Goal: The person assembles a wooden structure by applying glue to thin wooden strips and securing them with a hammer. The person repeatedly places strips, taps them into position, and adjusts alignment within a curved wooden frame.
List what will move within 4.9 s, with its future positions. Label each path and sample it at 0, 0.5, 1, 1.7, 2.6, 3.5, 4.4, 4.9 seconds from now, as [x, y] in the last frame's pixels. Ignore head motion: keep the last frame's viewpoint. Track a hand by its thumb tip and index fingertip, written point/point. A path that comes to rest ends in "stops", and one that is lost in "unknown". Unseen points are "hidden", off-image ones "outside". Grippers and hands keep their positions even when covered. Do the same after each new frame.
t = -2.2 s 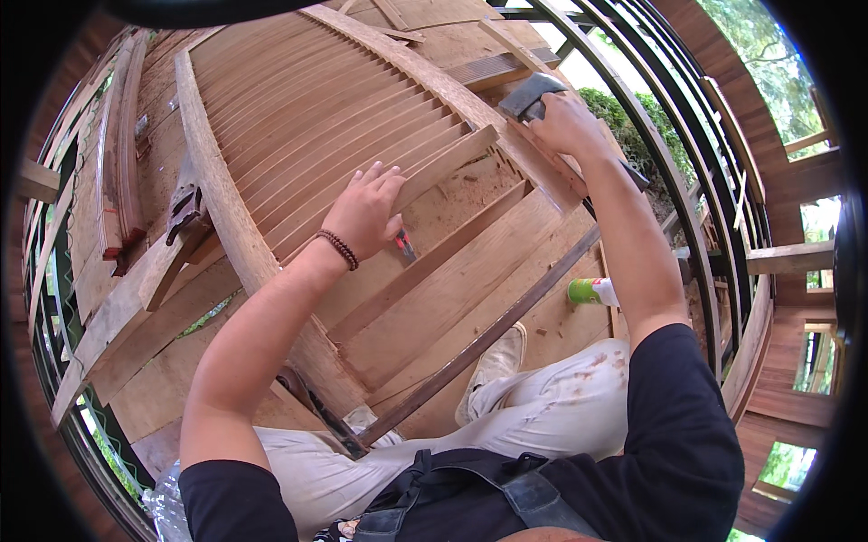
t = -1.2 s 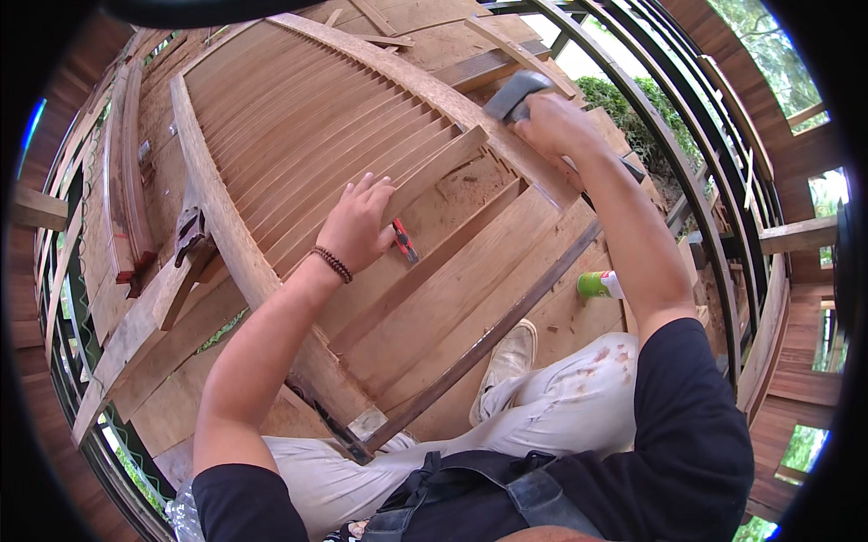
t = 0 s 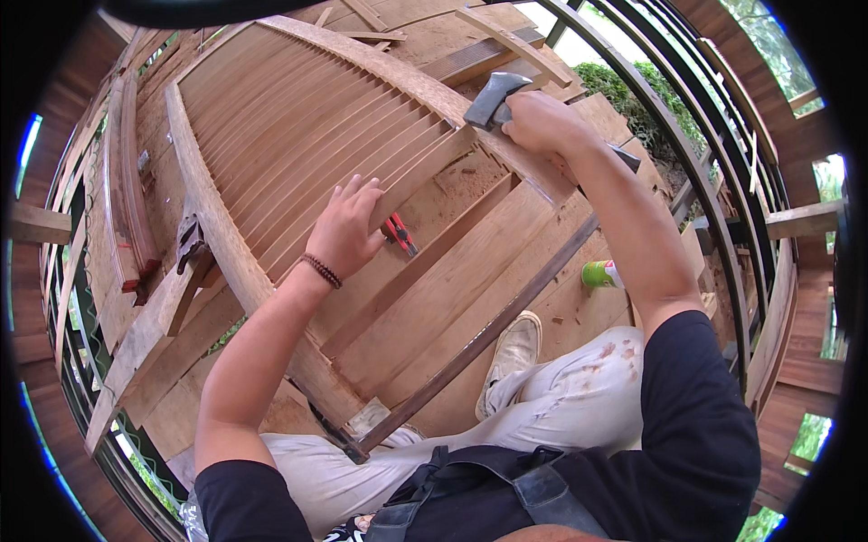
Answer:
black-handled hatchet: [521, 118] [527, 111] [548, 128] [562, 135] [555, 140] [602, 154] [657, 351] [578, 361]
thin wooden slat: [376, 201] [380, 200] [383, 203] [384, 204] [379, 213] [379, 212] [389, 221] [381, 217]
left hand: [372, 231]/[377, 193] [388, 218]/[387, 181] [435, 175]/[430, 147] [433, 174]/[428, 149] [425, 180]/[426, 149] [421, 179]/[429, 150] [419, 189]/[427, 161] [432, 188]/[431, 136]
right hand: [509, 124]/[521, 116] [516, 119]/[525, 107] [518, 128]/[524, 104] [526, 131]/[534, 118] [526, 137]/[532, 111] [582, 156]/[599, 117] [645, 346]/[673, 339] [566, 363]/[587, 356]

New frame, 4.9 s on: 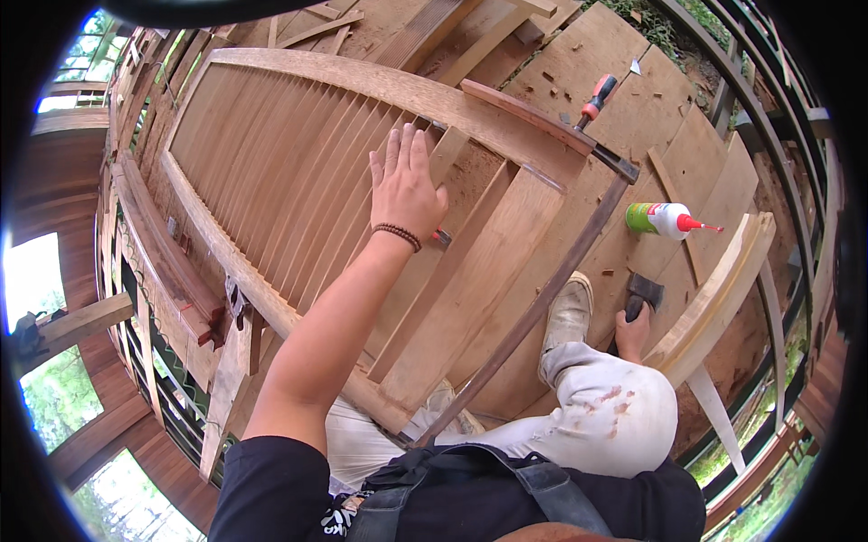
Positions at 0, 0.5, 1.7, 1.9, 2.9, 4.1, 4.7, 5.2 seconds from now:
black-handled hatchet: [635, 309] [622, 315] [622, 315] [622, 315] [622, 315] [622, 315] [622, 315] [620, 291]
left hand: [435, 184]/[414, 131] [442, 187]/[416, 134] [450, 181]/[424, 132] [451, 179]/[424, 131] [446, 153]/[429, 111] [442, 152]/[421, 108] [432, 152]/[411, 109] [400, 162]/[387, 114]
right hand: [622, 312]/[645, 301] [531, 150]/[546, 92] [478, 149]/[498, 96] [476, 149]/[496, 94] [469, 144]/[498, 89] [458, 140]/[485, 85] [665, 249]/[669, 243] [611, 299]/[621, 301]

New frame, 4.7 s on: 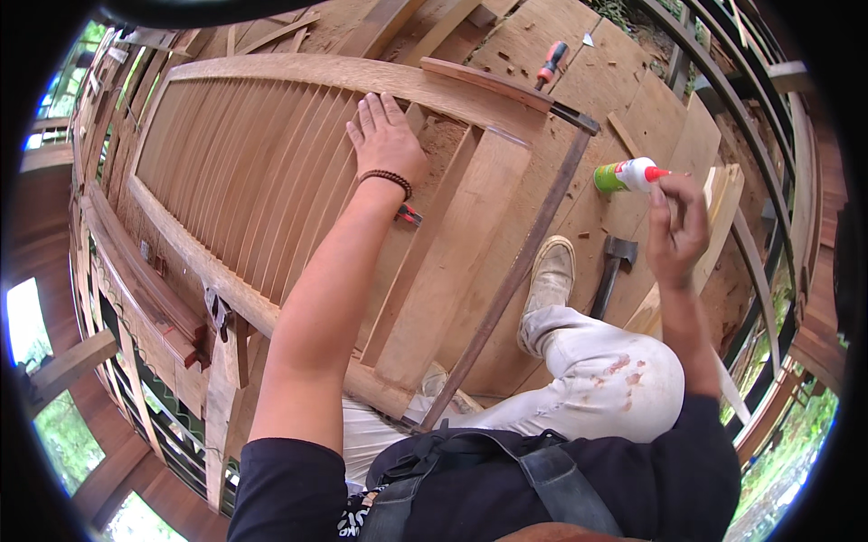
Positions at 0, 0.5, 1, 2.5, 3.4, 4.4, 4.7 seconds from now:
black-handled hatchet: [610, 271] [605, 257] [773, 260] [532, 48] [495, 76] [522, 37] [468, 63]
left hand: [407, 133]/[383, 94] [374, 148]/[359, 102] [417, 143]/[385, 99] [419, 147]/[386, 104] [418, 146]/[388, 103] [416, 145]/[388, 104] [412, 138]/[387, 99]
right hand: [645, 195]/[648, 190] [596, 265]/[606, 266] [796, 297]/[795, 239] [503, 60]/[503, 39] [481, 79]/[479, 60] [482, 51]/[484, 37] [453, 69]/[451, 56]

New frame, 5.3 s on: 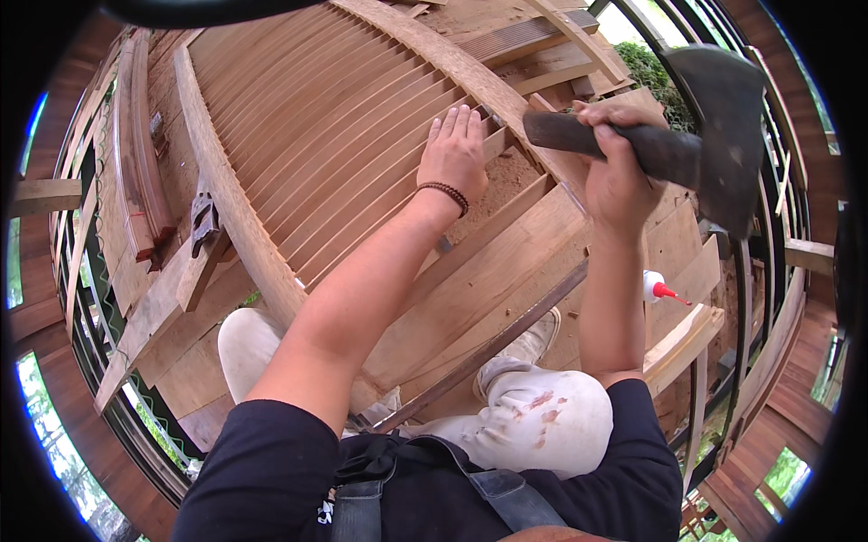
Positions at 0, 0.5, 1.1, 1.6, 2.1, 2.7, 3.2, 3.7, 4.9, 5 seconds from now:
black-handled hatchet: [662, 149] [702, 192] [596, 352] [588, 323] stops
left hand: [473, 151]/[471, 111] [474, 151]/[473, 113] [456, 174]/[466, 124] [452, 173]/[472, 139] [459, 173]/[477, 138] [475, 168]/[471, 153] [472, 169]/[470, 150] [473, 167]/[471, 148] [439, 181]/[437, 173] [438, 181]/[435, 172]
right hand: [589, 120]/[604, 112] [647, 173]/[662, 156] [587, 357]/[593, 355] [576, 335]/[590, 335] [640, 263]/[646, 259] [541, 159]/[568, 111] [539, 156]/[565, 107] [539, 158]/[566, 110] [517, 144]/[507, 105] [499, 153]/[481, 122]

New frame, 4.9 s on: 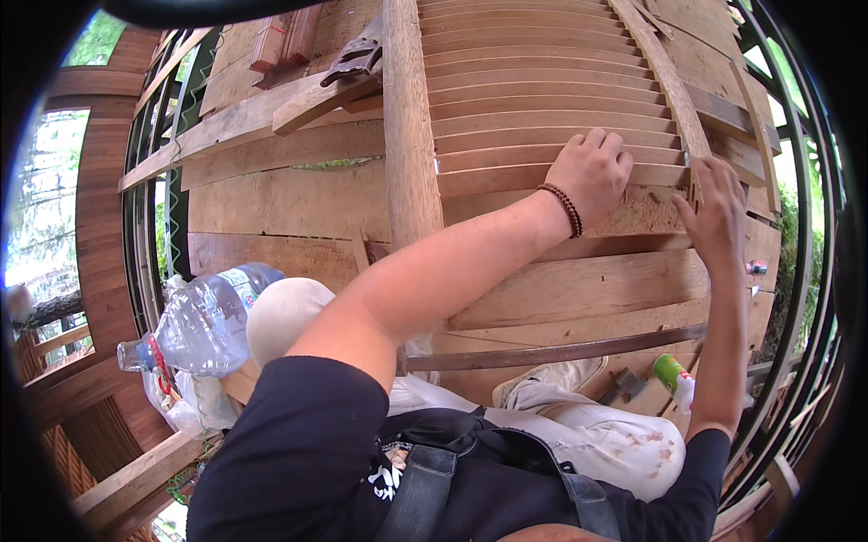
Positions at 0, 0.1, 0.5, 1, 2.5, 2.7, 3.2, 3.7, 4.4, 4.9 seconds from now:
thin wooden slat: [563, 179] [561, 180] [575, 173] [572, 177] [568, 171] [576, 164] [564, 170] [561, 177] [570, 168] [573, 173]
left hand: [612, 175]/[613, 167] [611, 175]/[612, 166] [618, 180]/[623, 164] [640, 180]/[646, 165] [631, 181]/[636, 163] [578, 173]/[589, 151] [404, 113]/[391, 119] [417, 100]/[415, 120] [413, 91]/[413, 121] [420, 95]/[422, 123]
right hand: [686, 196]/[699, 158] [668, 192]/[671, 155] [694, 204]/[731, 165] [690, 208]/[726, 179] [684, 208]/[724, 176] [694, 202]/[732, 170] [602, 197]/[602, 165] [580, 188]/[577, 171] [586, 183]/[588, 160] [594, 186]/[592, 163]

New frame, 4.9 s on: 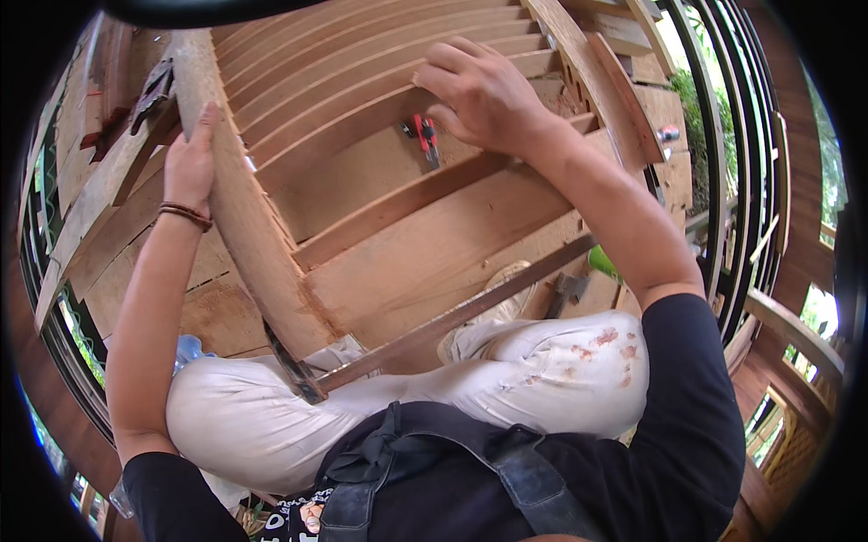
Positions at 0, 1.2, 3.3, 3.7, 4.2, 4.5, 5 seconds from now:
thin wooden slat: [406, 102] [422, 117] [400, 91] stops
louvered wooden frame: [376, 38] [385, 46] [366, 28] [377, 20] stops
left hand: [214, 98]/[231, 123] [212, 102]/[229, 123] [227, 110]/[194, 87] [423, 105]/[458, 52] [415, 91]/[468, 53] [421, 90]/[471, 53] [437, 89]/[478, 52]
right hand: [436, 106]/[424, 81] [417, 134]/[401, 118] [502, 90]/[492, 59] [672, 138]/[670, 141] [617, 215]/[611, 210] [544, 191]/[536, 190] [512, 192]/[510, 166]

